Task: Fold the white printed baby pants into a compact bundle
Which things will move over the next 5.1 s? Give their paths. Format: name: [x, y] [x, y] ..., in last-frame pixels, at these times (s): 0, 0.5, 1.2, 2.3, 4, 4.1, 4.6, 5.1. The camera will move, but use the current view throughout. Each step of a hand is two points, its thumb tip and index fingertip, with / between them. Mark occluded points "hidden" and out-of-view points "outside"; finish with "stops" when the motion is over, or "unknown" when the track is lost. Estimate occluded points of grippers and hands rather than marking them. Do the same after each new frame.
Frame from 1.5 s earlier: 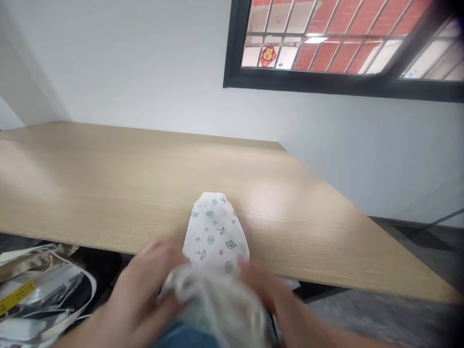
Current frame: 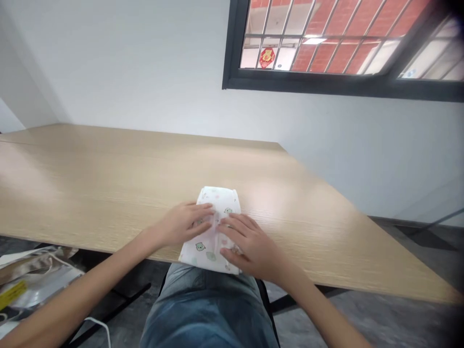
white printed baby pants: [215, 230] [223, 254] [224, 234] [218, 225] [256, 236] [231, 234] [227, 219] [229, 217]
left hand: [211, 223]/[216, 215] [201, 288]/[210, 257] [200, 233]/[201, 215] [208, 218]/[203, 220] [206, 183]/[219, 191] [190, 189]/[203, 196] [203, 191]/[203, 183] [202, 205]/[206, 199]
right hand: [223, 252]/[217, 233] [249, 273]/[241, 263] [249, 243]/[249, 222] [233, 230]/[230, 223] [352, 227]/[324, 217] [294, 212]/[270, 206] [252, 192]/[241, 183] [214, 195]/[201, 191]

